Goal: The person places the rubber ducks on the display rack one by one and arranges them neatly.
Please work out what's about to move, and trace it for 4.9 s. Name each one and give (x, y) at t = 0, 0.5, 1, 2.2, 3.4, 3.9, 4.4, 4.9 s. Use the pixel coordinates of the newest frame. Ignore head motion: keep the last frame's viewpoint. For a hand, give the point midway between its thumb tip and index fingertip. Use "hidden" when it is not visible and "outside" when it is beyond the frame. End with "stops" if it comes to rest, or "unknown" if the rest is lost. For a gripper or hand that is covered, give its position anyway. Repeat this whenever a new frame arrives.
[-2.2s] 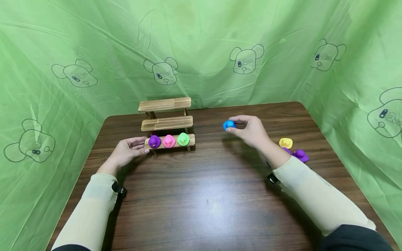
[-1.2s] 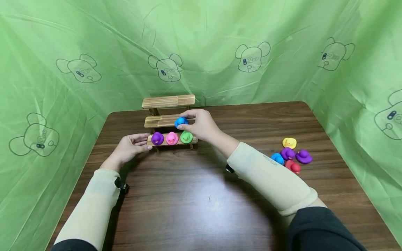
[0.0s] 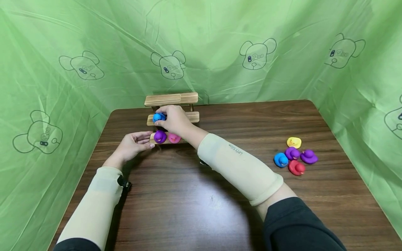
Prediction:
yellow rubber duck: (294, 142) (294, 142) (294, 142) (294, 142) (294, 142) (297, 143) (298, 140) (284, 130)
right hand: (153, 117) (161, 119) (182, 118) (261, 126) (294, 139) (292, 141) (296, 137) (281, 128)

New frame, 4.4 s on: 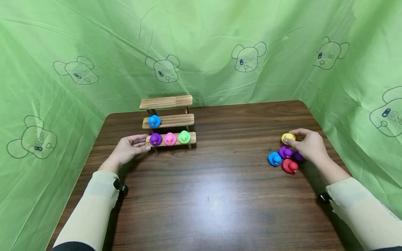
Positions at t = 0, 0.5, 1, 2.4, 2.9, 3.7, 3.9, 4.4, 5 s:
yellow rubber duck: (288, 138) (274, 129) (249, 125) (188, 118) (177, 119) (169, 119) stops
right hand: (288, 136) (273, 127) (249, 124) (184, 115) (173, 117) (164, 117) (164, 118) (167, 117) (199, 114)

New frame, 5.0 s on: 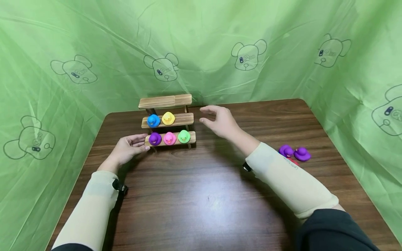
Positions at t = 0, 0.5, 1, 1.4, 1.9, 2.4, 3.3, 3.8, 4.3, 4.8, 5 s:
purple rubber duck: (302, 154) (302, 154) (302, 154) (302, 154) (302, 154) (302, 154) (301, 151) (302, 147) (293, 141) (269, 131) (256, 129)
right hand: (199, 114) (224, 117) (255, 123) (281, 128) (299, 139) (302, 146) (300, 150) (302, 146) (294, 140) (270, 129) (258, 127)

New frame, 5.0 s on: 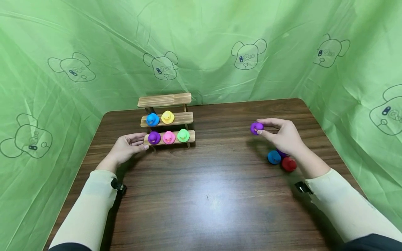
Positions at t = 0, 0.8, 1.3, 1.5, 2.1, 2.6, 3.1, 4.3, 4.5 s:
purple rubber duck: (257, 128) (219, 117) (197, 114) (192, 114) (185, 116) stops
right hand: (258, 127) (219, 115) (195, 112) (190, 113) (182, 114) (180, 114) (180, 115) (230, 121) (240, 124)

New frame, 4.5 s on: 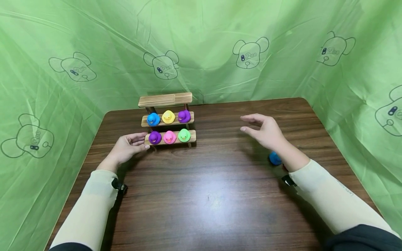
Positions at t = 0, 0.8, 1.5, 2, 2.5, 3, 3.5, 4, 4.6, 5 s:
blue rubber duck: (275, 158) (275, 158) (277, 157) (275, 156) (271, 145) (245, 129) (225, 116) (199, 105) (173, 96) (158, 96)
right hand: (241, 124) (273, 149) (275, 159) (274, 159) (270, 146) (244, 129) (223, 115) (196, 104) (167, 96) (153, 96)

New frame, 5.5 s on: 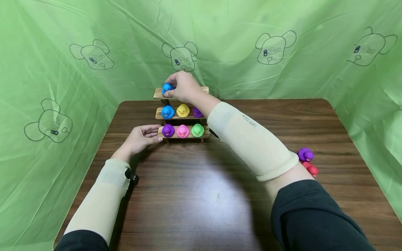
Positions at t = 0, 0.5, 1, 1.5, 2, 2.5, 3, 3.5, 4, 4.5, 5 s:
purple rubber duck: (305, 155) (305, 155) (305, 155) (305, 155) (305, 155) (305, 155) (305, 155) (313, 157) (312, 156) (311, 156) (298, 139)
right hand: (162, 89) (162, 88) (175, 88) (207, 100) (245, 115) (282, 129) (307, 146) (308, 154) (308, 156) (308, 153) (293, 135)

